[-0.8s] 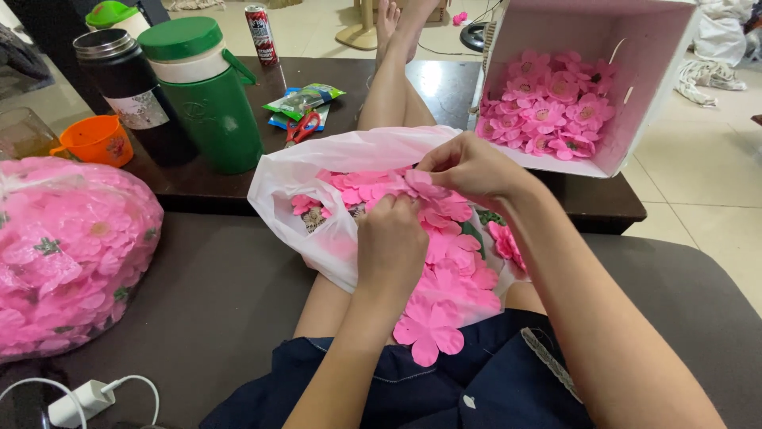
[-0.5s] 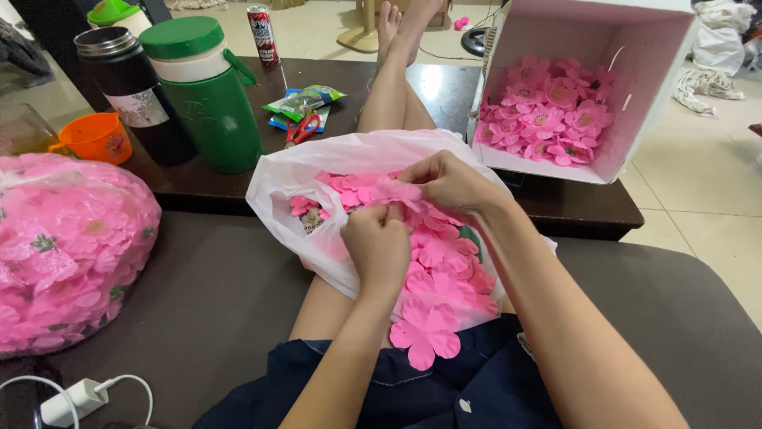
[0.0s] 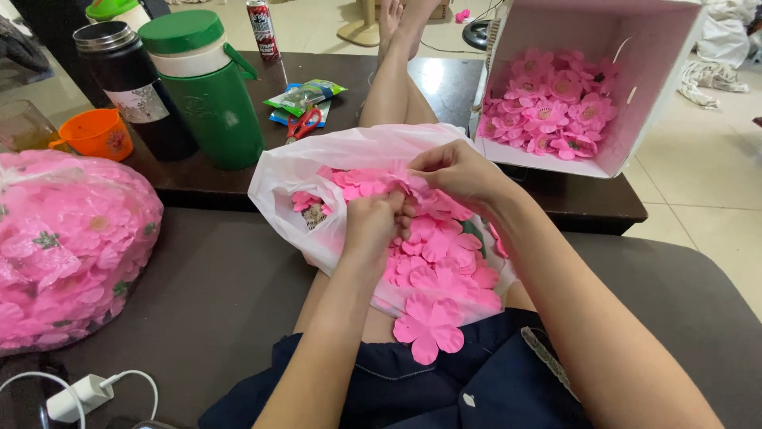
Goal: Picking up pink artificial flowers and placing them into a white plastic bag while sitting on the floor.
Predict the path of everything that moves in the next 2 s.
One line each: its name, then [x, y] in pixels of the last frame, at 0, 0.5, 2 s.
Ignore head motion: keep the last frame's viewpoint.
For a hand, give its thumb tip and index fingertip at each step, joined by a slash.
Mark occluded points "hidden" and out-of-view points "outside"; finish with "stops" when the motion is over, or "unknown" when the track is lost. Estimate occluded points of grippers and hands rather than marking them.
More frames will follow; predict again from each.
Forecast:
pink artificial flower: [408, 186] [424, 196] [433, 209]
left hand: [401, 195]/[408, 203] [417, 215]/[412, 226] [409, 187]/[411, 193]
right hand: [411, 179]/[406, 176] [435, 192]/[424, 188] [438, 218]/[440, 216]

